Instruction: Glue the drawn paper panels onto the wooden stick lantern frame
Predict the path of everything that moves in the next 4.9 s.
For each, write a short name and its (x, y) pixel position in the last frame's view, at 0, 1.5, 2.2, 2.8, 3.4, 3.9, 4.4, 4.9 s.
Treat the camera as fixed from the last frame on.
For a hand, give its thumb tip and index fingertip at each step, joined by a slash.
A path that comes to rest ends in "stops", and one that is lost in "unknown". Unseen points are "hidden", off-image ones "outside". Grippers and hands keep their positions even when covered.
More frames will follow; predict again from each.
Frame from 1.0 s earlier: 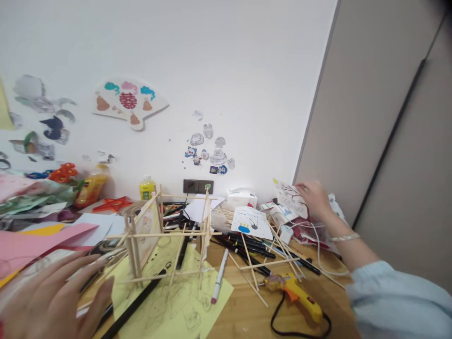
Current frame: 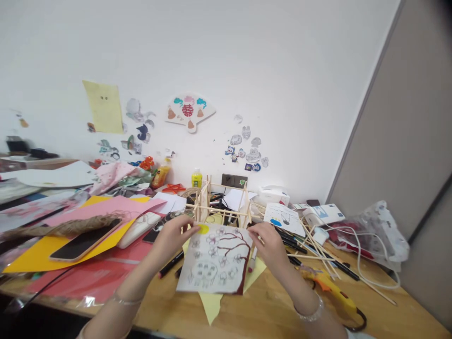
paper panel with blossom branch drawing: (215, 260) (223, 225) (250, 230) (244, 250) (243, 257) (247, 257) stops
wooden stick lantern frame: (222, 209) (226, 195) (238, 197) (241, 211) stops
left hand: (200, 228)/(195, 231) (203, 198)/(202, 199) (231, 214)/(231, 214) (220, 227)/(219, 222) (220, 236)/(221, 234) (222, 236)/(223, 237) (222, 232)/(222, 230) (220, 233)/(232, 217)
right hand: (251, 232)/(248, 236) (248, 200)/(246, 201) (273, 204)/(270, 200) (275, 218)/(272, 216) (278, 226)/(274, 224) (279, 225)/(278, 226) stops

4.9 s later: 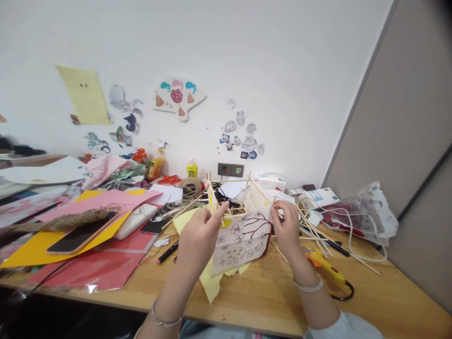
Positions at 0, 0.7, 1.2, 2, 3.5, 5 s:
paper panel with blossom branch drawing: (242, 240) (243, 251) (257, 277) (245, 271) (240, 272) (239, 273)
wooden stick lantern frame: (237, 200) (240, 214) (244, 210) stops
yellow hot glue gun: (323, 266) (323, 266) (321, 256) (319, 246) (265, 233) (281, 236)
left hand: (213, 220)/(225, 204) (219, 234)/(224, 226) (222, 235)/(234, 238) (215, 232)/(221, 231) (213, 240)/(218, 238) (214, 240)/(219, 238)
right hand: (275, 209)/(273, 210) (283, 230)/(280, 228) unknown

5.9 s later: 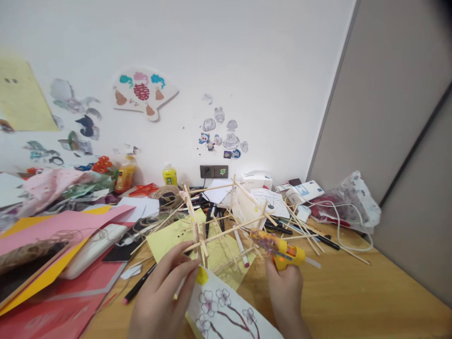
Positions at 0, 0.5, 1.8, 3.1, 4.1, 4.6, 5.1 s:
paper panel with blossom branch drawing: (226, 313) (229, 311) (232, 312) (238, 314) (259, 319) (270, 321) (232, 284)
wooden stick lantern frame: (225, 224) (226, 222) (225, 223) (224, 224) (230, 224) (218, 235) (218, 235)
yellow hot glue gun: (280, 250) (285, 249) (296, 248) (321, 246) (332, 264) stops
left hand: (191, 269)/(197, 266) (192, 268)/(198, 265) (194, 271)/(198, 266) (196, 266)/(201, 262) (208, 239)/(214, 235) (187, 279)/(191, 262) (178, 298)/(188, 290)
right hand: (269, 256)/(270, 269) (271, 253)/(273, 270) (281, 251)/(282, 269) (309, 250)/(316, 255) unknown

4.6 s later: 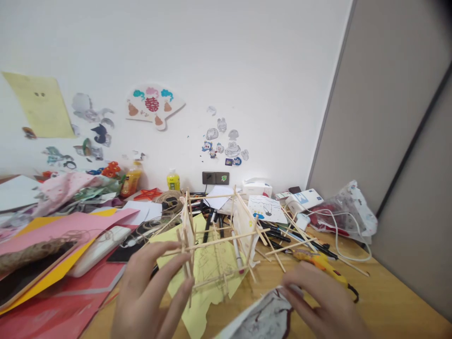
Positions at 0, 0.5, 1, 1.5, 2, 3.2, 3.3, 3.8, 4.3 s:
paper panel with blossom branch drawing: (261, 318) (228, 283) (228, 278) (221, 283) (220, 274) (221, 272) (220, 272) (220, 271) (215, 274)
wooden stick lantern frame: (218, 237) (218, 237) (218, 237) (214, 230) (214, 226) (214, 226) (214, 226) (211, 225) (209, 227)
left hand: (187, 274)/(191, 260) (178, 291)/(187, 285) (182, 276)/(183, 266) (184, 260)/(189, 260) (190, 249)/(190, 252) (194, 248)/(186, 249) (196, 247)/(186, 249) (208, 245)/(189, 234) (199, 245)/(173, 227)
right hand: (282, 283)/(285, 297) (259, 248)/(257, 257) (258, 242)/(256, 251) (256, 237)/(254, 246) (253, 233)/(253, 240) (252, 234)/(256, 232) (246, 235)/(253, 229) (231, 240)/(246, 224) (237, 234)/(255, 215)

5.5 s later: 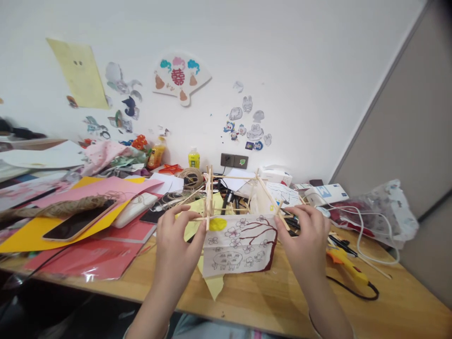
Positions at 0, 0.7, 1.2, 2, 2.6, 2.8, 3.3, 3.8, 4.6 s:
paper panel with blossom branch drawing: (239, 245) (260, 244) (260, 245) (254, 245) (245, 235) (242, 225) (241, 224) (246, 240) (249, 239)
wooden stick lantern frame: (237, 200) (247, 205) (246, 203) (244, 202) (241, 192) (238, 185) (238, 191) (241, 206) (242, 204)
left hand: (201, 220)/(200, 219) (234, 230)/(229, 232) (235, 226)/(226, 229) (231, 221)/(219, 227) (212, 206)/(204, 202) (213, 217)/(195, 208) (213, 237)/(208, 235) (218, 254)/(212, 250) (220, 251)/(210, 260)
right hand: (279, 215)/(286, 210) (289, 207)/(293, 205) (284, 209)/(293, 201) (269, 211)/(290, 194) (279, 196)/(281, 197) (273, 184)/(275, 186) (275, 190)/(276, 189) (277, 227)/(290, 210) (265, 252)/(264, 236)

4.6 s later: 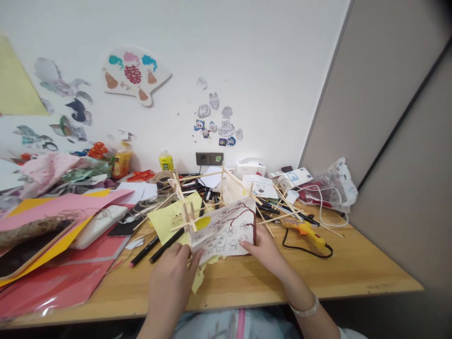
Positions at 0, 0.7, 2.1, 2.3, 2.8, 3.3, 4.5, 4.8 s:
paper panel with blossom branch drawing: (225, 232) (221, 235) (221, 223) (221, 223) (220, 222) (219, 220) (227, 219) (225, 221)
yellow hot glue gun: (308, 233) (308, 233) (308, 233) (308, 233) (308, 233) (308, 233) (243, 241) (230, 242)
left hand: (197, 249)/(189, 260) (203, 257)/(197, 272) (205, 246)/(198, 229) (204, 246)/(197, 230) (199, 247)/(181, 235) (214, 247)/(220, 243) (209, 223)/(208, 225) (209, 225)/(208, 227)
right hand: (241, 240)/(240, 226) (240, 222)/(238, 219) (236, 232)/(242, 222) (238, 231)/(244, 223) (248, 227)/(254, 230) (281, 228)/(280, 227) (241, 253)/(249, 251) (232, 253)/(236, 251)

